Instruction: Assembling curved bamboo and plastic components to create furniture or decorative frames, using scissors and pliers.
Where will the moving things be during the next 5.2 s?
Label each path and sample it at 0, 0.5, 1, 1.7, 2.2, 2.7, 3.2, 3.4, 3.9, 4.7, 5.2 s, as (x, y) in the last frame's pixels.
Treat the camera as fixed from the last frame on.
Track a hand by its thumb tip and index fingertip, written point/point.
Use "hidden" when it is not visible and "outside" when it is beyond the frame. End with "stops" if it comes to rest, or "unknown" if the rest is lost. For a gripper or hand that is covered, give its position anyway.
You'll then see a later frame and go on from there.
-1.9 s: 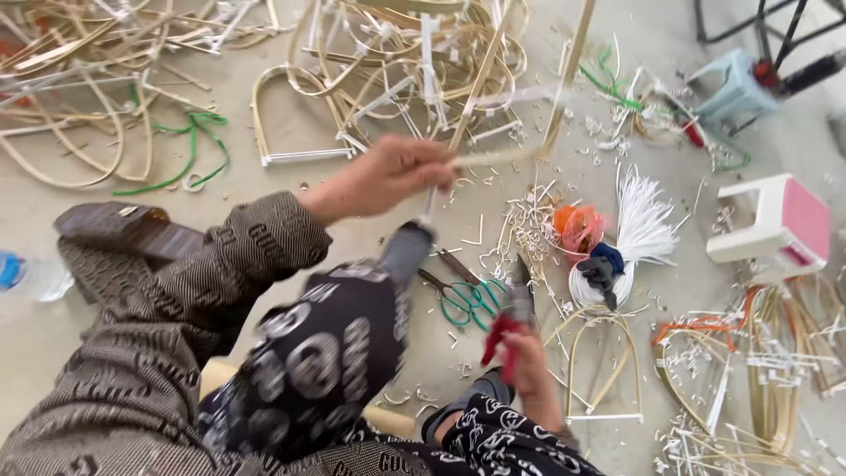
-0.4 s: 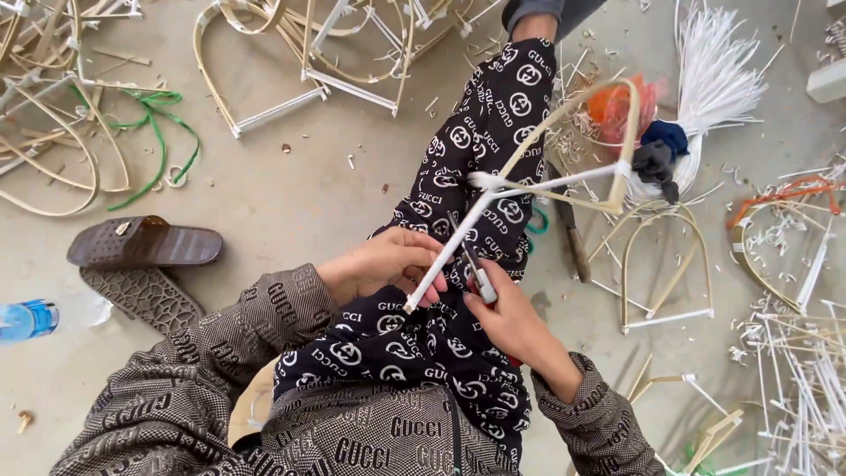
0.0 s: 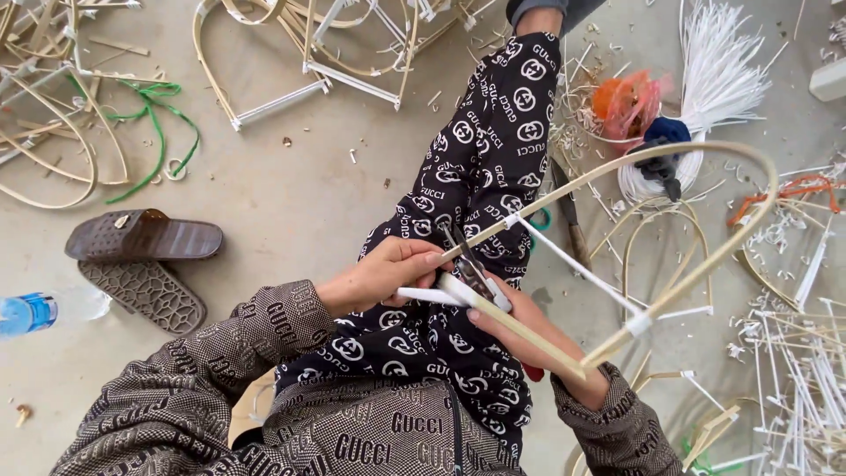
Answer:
red-handled pruning shears: (484, 283) (480, 295) (491, 282) (464, 311) (464, 288) (484, 305) (495, 308) (487, 297) (478, 292) (510, 314) (510, 314)
thin bamboo arch with white crossbar: (615, 251) (595, 221) (511, 163) (434, 148) (512, 107) (593, 137) (598, 159) (583, 164) (567, 159) (580, 187) (656, 118)
white crossbar with bamboo stubs: (430, 295) (410, 267) (394, 239) (384, 241) (376, 243) (376, 243) (376, 243) (376, 243) (376, 243) (432, 227) (415, 282)
short bamboo offcut: hidden hidden hidden hidden hidden hidden hidden hidden hidden (395, 262) (380, 307)
short bamboo offcut: hidden hidden hidden hidden (384, 212) (384, 212) (384, 212) (384, 212) (384, 212) (432, 175) (424, 225)
left hand: (435, 259)/(450, 271) (439, 266)/(452, 285) (396, 228)/(411, 238) (456, 191)/(438, 219) (402, 257)/(409, 252) (432, 296)/(442, 289) (441, 301)/(454, 296) (437, 290)/(447, 290) (424, 282)/(435, 287) (391, 278)/(400, 272) (382, 319)/(394, 300)
right hand: (471, 319)/(465, 272) (466, 315)/(462, 278) (475, 297)/(476, 279) (454, 329)/(446, 328) (448, 311)/(436, 285) (469, 327)/(461, 300) (480, 328)/(474, 289) (473, 318)/(467, 293) (465, 301)/(468, 289) (550, 230)/(564, 221) (623, 188)/(615, 183)

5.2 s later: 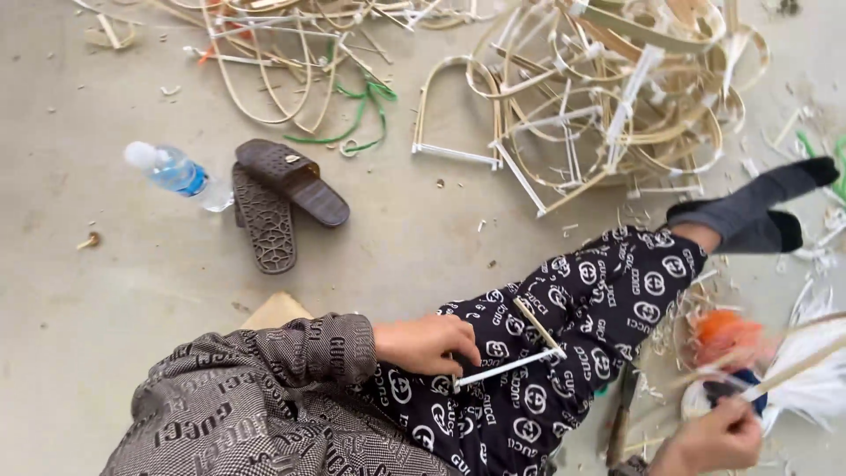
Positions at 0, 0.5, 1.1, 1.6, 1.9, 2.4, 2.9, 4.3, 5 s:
white crossbar with bamboo stubs: (509, 368) (470, 320) (547, 359) (561, 361) (570, 363) (579, 387) outside hidden hidden
short bamboo offcut: (449, 366) (463, 385) (483, 414) (505, 272) (544, 251) (544, 251) (544, 251) hidden hidden
short bamboo offcut: (535, 324) (441, 288) (525, 328) (553, 323) (570, 321) (532, 431) (470, 231) hidden hidden
left hand: (458, 379)/(475, 370) (457, 359)/(465, 358) (456, 408)/(457, 401) (494, 311)/(507, 285) (552, 314)/(552, 339) (527, 418)/(527, 417) (455, 236)/(456, 238) (467, 348)/(484, 302) (562, 361)/(580, 359)
right hand: (727, 409)/(718, 399) (528, 315)/(523, 283) unknown

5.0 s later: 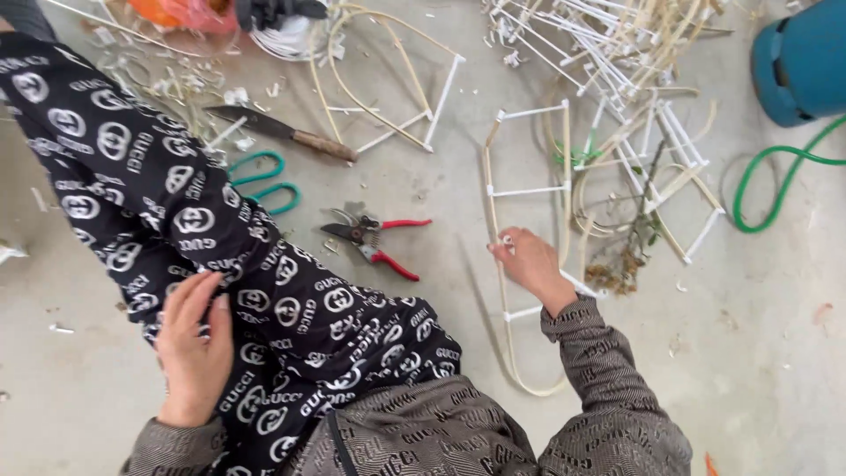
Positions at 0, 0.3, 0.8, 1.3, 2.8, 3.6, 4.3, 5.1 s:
long bamboo frame with white rungs: (531, 238) (526, 171) stops
double bamboo arch with white tape bands: outside outside outside outside outside (15, 339) (2, 358) (60, 322)
green-handled scissors: hidden hidden hidden hidden hidden (348, 213) (327, 261) (276, 379)
left hand: (220, 299)/(216, 276) (230, 291)/(231, 269) (226, 282)/(234, 258) (216, 261)/(222, 244) outside (110, 370)/(63, 339) (85, 390)/(62, 365) (149, 368)/(120, 338)
right hand: (492, 252)/(504, 241) (446, 131)/(452, 121) (421, 8)/outside (440, 27)/(440, 14) (309, 224)/(292, 209) (350, 169)/(343, 160) (351, 200)/(347, 191) (311, 349)/(300, 393)

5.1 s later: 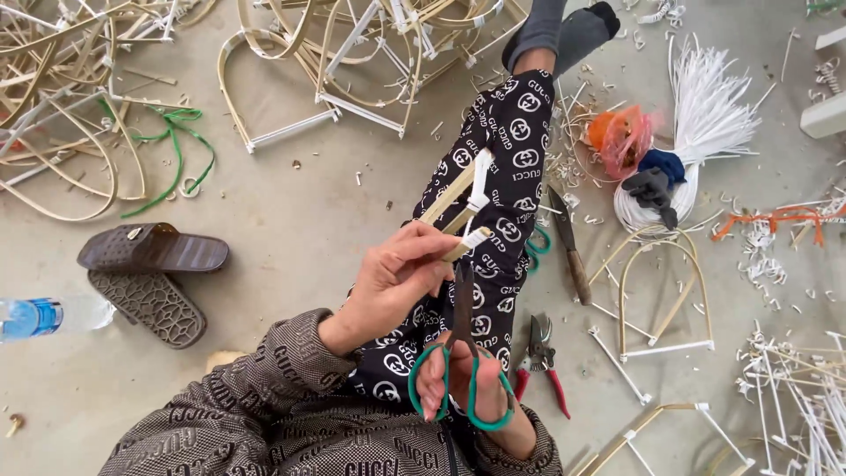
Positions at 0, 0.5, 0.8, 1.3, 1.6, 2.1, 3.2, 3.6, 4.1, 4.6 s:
double bamboo arch with white tape bands: (452, 212) (435, 237) (411, 236) (411, 248) (413, 251) (399, 244) (384, 247) (385, 251) (364, 255) (368, 257)
green-handled scissors: (461, 350) (473, 342) (479, 336) (464, 342) (468, 339) (457, 347) (450, 342) (458, 337) (495, 277) (458, 256)
left hand: (443, 269)/(459, 246) (463, 289)/(484, 265) (446, 273)/(464, 252) (453, 283)/(478, 261) (461, 283)/(482, 256) (439, 271)/(459, 244) (431, 273)/(443, 243) (442, 291)/(456, 262) (417, 276)/(431, 244) (401, 279)/(419, 239)
right hand: (505, 363)/(441, 372) (514, 341)/(454, 347) (505, 353)/(460, 350) (508, 343)/(441, 346) (510, 334)/(454, 340) (505, 346)/(434, 354) (495, 348)/(427, 359) (515, 327)/(470, 344) (445, 291)/(466, 262) (415, 267)/(435, 246)

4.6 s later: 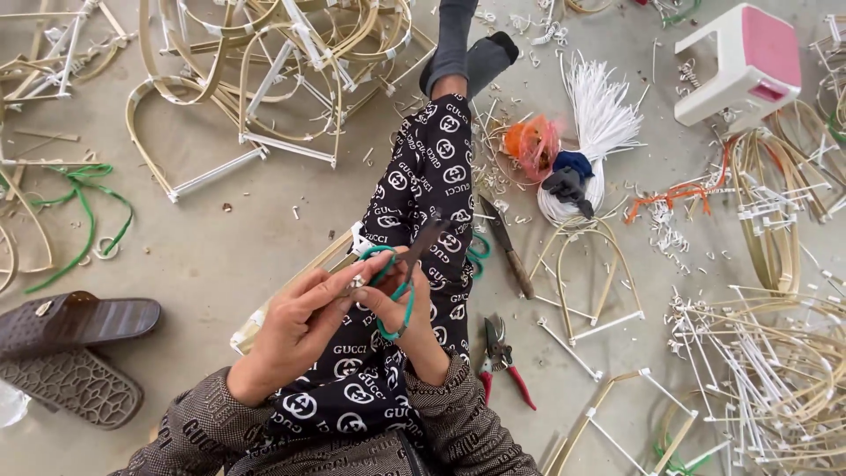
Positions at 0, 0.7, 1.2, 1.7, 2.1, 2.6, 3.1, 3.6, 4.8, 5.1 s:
double bamboo arch with white tape bands: (311, 284) (237, 258) (333, 261) (354, 238) (354, 256) (354, 269) (355, 270) (347, 272) (339, 277) (342, 283)
green-handled scissors: (400, 271) (468, 252) (451, 264) (440, 275) (434, 329) (419, 351) (422, 342) (407, 355) (420, 345) (429, 342)
left hand: (347, 302)/(360, 260) (289, 250)/(287, 221) (220, 184)/(207, 160) (376, 293)/(377, 260) (384, 269)/(395, 254) (393, 280)/(409, 264) (403, 293)/(419, 268) (386, 279)/(397, 258) (395, 293)/(405, 270) (400, 302)/(410, 274)
right hand: (360, 287)/(377, 265) (439, 245)/(449, 243) (432, 279)/(430, 266) (432, 269)/(420, 274) (452, 332)/(412, 313) (458, 348)/(398, 368) (457, 338)/(402, 351) (446, 354)/(382, 363) (458, 335)/(396, 357) (465, 326)/(413, 358)

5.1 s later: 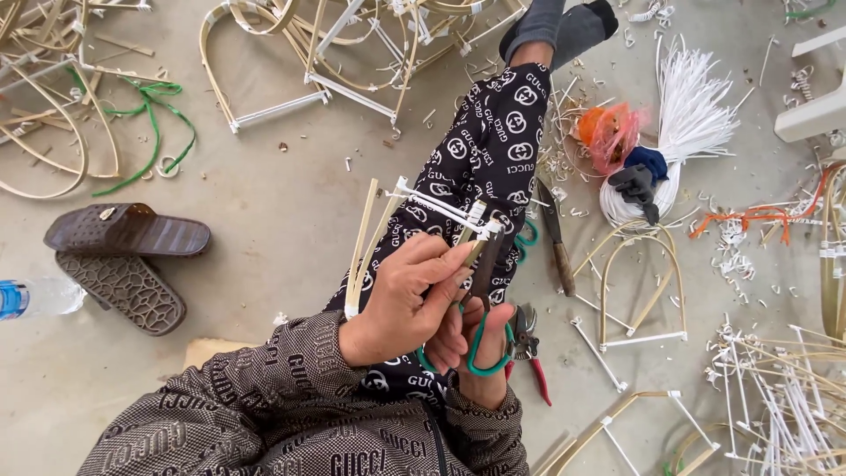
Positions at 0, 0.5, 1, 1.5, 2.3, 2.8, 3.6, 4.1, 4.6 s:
double bamboo arch with white tape bands: (403, 241) (374, 228) (390, 230) (382, 236) (346, 132) (344, 131) (393, 152) (414, 217) (364, 121)
green-handled scissors: (473, 317) (480, 332) (467, 324) (462, 333) (456, 330) stops
wooden-handled knife: (556, 237) (556, 237) (556, 237) (556, 237) (556, 237) (556, 237) (556, 237) (566, 223) (623, 243)
left hand: (459, 272)/(475, 245) (427, 252)/(442, 231) (443, 274)/(460, 247) (418, 245)/(433, 218) (437, 281)/(453, 259) (435, 268)/(455, 247) (446, 299)/(460, 268) (459, 268)/(467, 263) (448, 245)/(463, 227)
right hand: (514, 309)/(454, 329) (526, 333)/(458, 334) (507, 320)/(451, 342) (457, 333)/(463, 311) (564, 241)/(553, 250) (528, 254)/(510, 212) (505, 260)/(494, 269) (552, 231)/(565, 232) (534, 307)/(544, 289)

